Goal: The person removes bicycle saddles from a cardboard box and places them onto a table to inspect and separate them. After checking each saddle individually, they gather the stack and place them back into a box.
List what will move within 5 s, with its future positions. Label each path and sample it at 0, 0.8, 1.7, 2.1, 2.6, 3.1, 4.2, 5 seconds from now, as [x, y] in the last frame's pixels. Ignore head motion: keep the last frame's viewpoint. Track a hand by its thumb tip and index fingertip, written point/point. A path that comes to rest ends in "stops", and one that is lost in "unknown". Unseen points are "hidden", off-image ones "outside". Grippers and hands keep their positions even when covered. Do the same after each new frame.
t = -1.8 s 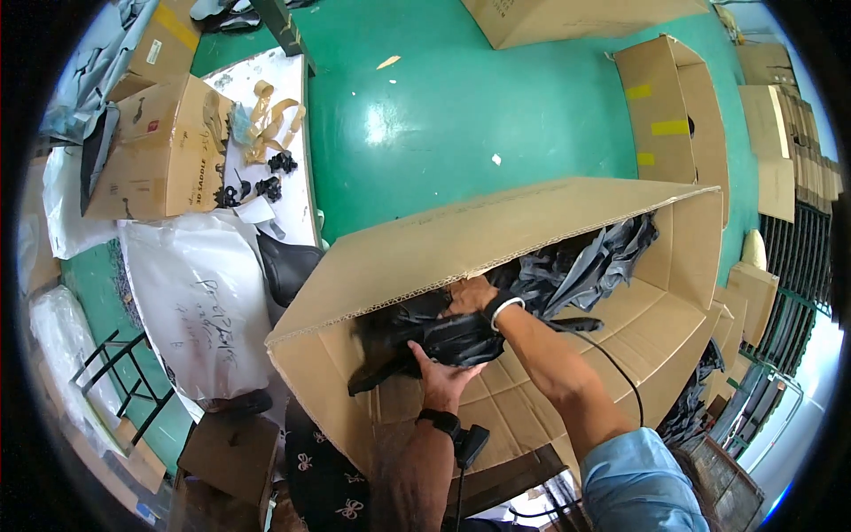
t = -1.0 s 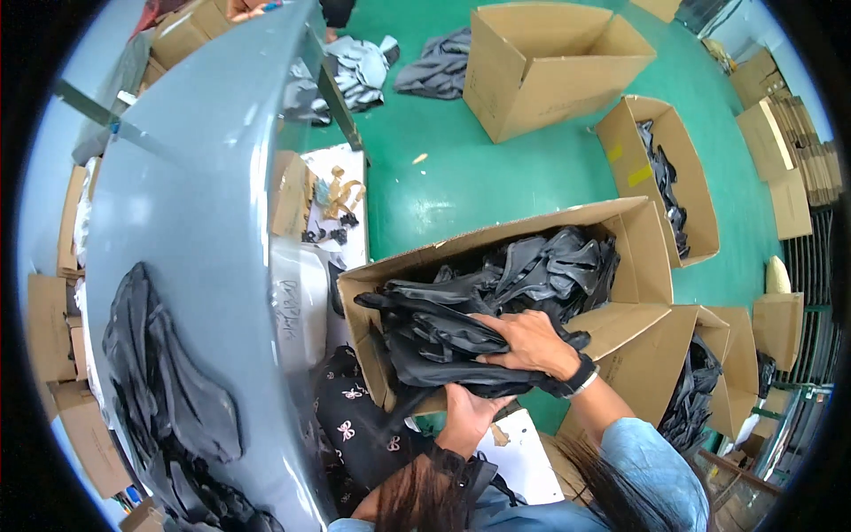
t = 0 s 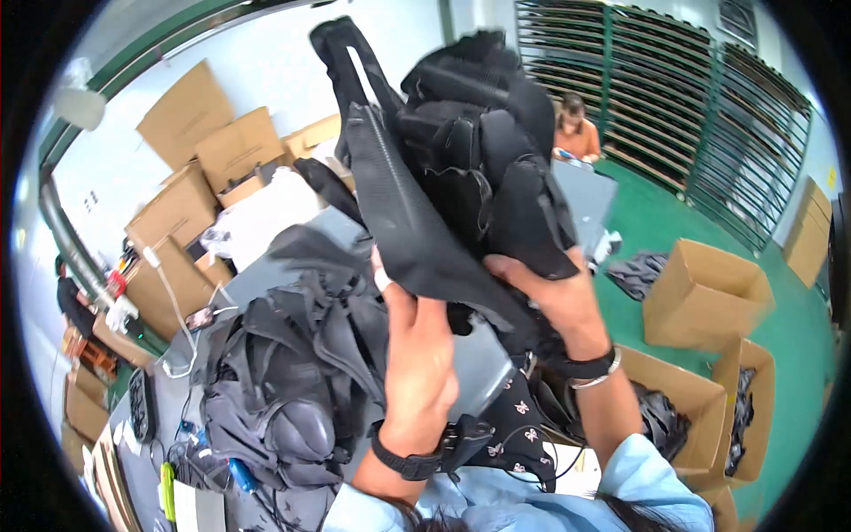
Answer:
bundle of black saddle covers: [445, 180] [434, 250] [433, 241] stops
black saddle cover: hidden hidden [421, 342] [411, 350] [343, 351] [283, 305] [283, 305] hidden
black saddle cover: hidden hidden hidden hidden hidden [448, 365] [451, 388] [316, 284]
left hand: [453, 285]/[425, 247] [416, 302]/[395, 259] [396, 325]/[382, 331] [379, 324]/[384, 324] [292, 321]/[302, 333] [381, 352]/[378, 350] [445, 419]/[437, 397] [331, 327]/[309, 316]
right hand: [493, 267]/[501, 230] [520, 264]/[510, 263] [443, 325]/[437, 301] [428, 342]/[422, 325] [415, 298]/[408, 285] [417, 259]/[420, 251] [472, 322]/[466, 305] [460, 336]/[448, 325]

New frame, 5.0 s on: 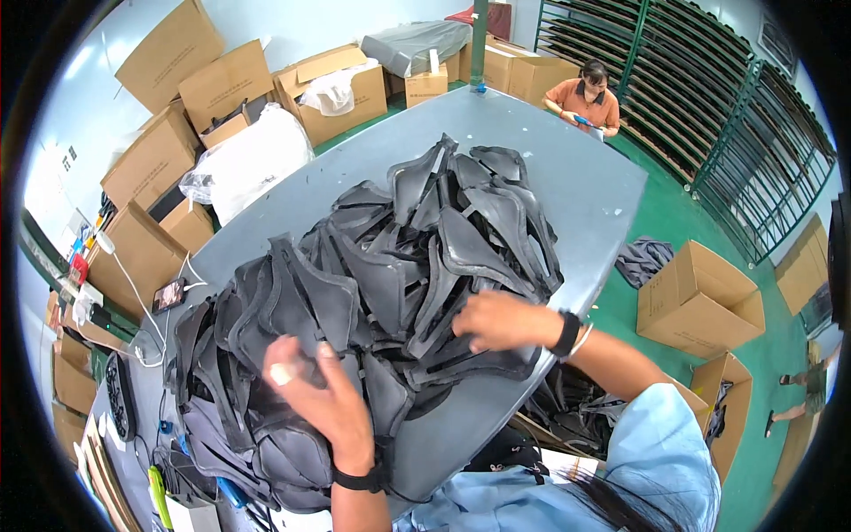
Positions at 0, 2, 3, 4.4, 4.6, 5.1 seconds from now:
black saddle cover: [303, 306] [308, 287] [308, 287] hidden hidden hidden
black saddle cover: hidden hidden [360, 237] [231, 398] [243, 427] [257, 408]
black saddle cover: hidden [505, 211] [460, 226] [376, 281] stops
left hand: [325, 353]/[296, 340] [466, 302]/[461, 304] [444, 321]/[400, 288] [298, 408]/[290, 396] [324, 417]/[310, 406] [305, 394]/[307, 373]
right hand: [474, 345]/[462, 331] [529, 268]/[542, 233] [518, 280]/[514, 251] [357, 375]/[361, 376] [355, 366]/[357, 381] [369, 384]/[355, 373]

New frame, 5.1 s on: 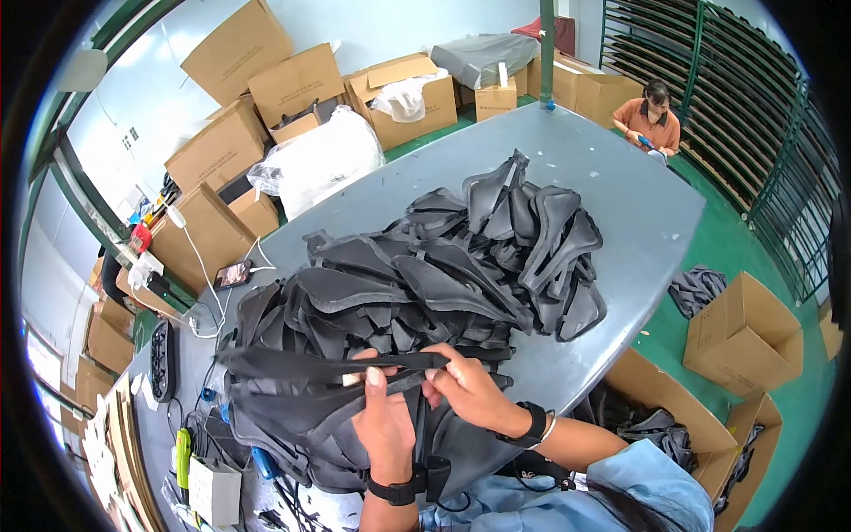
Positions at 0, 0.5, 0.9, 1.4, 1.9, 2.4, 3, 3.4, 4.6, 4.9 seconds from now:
black saddle cover: [312, 386] [307, 407] [316, 425] [272, 363] [272, 363] [272, 363] hidden hidden hidden hidden
black saddle cover: [449, 282] [449, 282] [449, 282] [451, 278] [452, 318] [436, 351] [324, 321] [324, 321] hidden hidden
black saddle cover: [495, 193] [495, 193] [495, 193] [495, 193] [495, 193] [495, 193] [500, 193] [483, 202] [408, 296] [360, 307]
left hand: [370, 374]/[373, 355] [383, 376]/[374, 357] [371, 390]/[368, 366] [390, 318]/[385, 315] [409, 321]/[394, 311] [358, 336]/[360, 333] [224, 356]/[219, 346] [392, 322]/[396, 308] [410, 327]/[413, 314] [346, 356]/[343, 336]
right hand: [430, 373]/[418, 362] [435, 365]/[428, 364] [439, 357]/[427, 366] [459, 273]/[474, 239] [463, 359]/[466, 288] [484, 345]/[478, 321] [502, 240]/[500, 218] [511, 230]/[510, 223] [488, 313]/[464, 282] [506, 231]/[503, 220]

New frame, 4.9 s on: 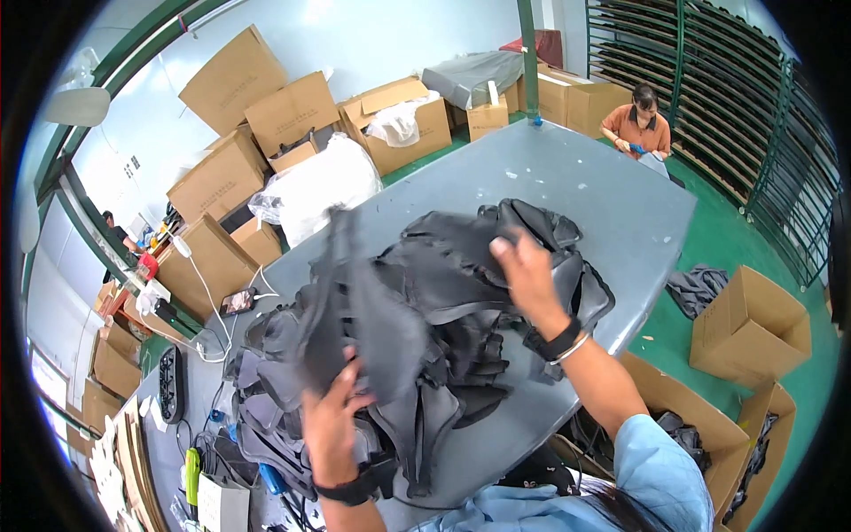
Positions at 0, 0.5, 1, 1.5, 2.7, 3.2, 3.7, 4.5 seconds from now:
black saddle cover: [356, 326] [273, 339] hidden hidden hidden hidden hidden hidden
black saddle cover: [459, 263] [422, 304] [398, 375] [417, 395] [353, 370] [372, 362] [372, 362] hidden
black saddle cover: [563, 303] [563, 303] [563, 303] [563, 303] [563, 303] [566, 300] [458, 306] [323, 320]
black saddle cover: hidden hidden hidden hidden hidden hidden [509, 337] [526, 204]
left hand: [346, 372]/[343, 354] [271, 368]/[302, 355] [392, 402]/[391, 387] [406, 438]/[395, 415] [357, 430]/[364, 404] [491, 390]/[466, 363] [451, 378]/[447, 364] [276, 376]/[273, 367]
right hand: [493, 250]/[489, 239] [456, 268]/[454, 248] [443, 320]/[446, 314] [463, 326]/[463, 321] [528, 256]/[533, 250] [596, 296]/[595, 286] [528, 362]/[522, 347] [583, 232]/[576, 243]

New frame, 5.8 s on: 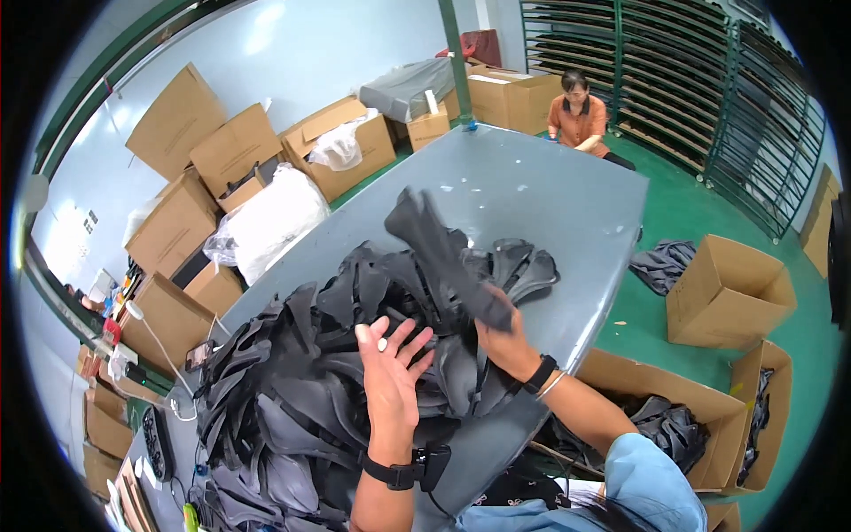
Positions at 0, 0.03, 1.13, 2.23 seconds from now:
black saddle cover: [445, 259] [431, 275] [253, 366] [331, 359]
black saddle cover: hidden hidden [385, 234] [386, 340]
left hand: [372, 332]/[390, 320] [372, 332]/[386, 322] [274, 427]/[276, 420] [352, 374]/[319, 360]
right hand: [481, 311]/[481, 286] [473, 318]/[471, 291] [416, 265]/[414, 264] [510, 303]/[517, 298]

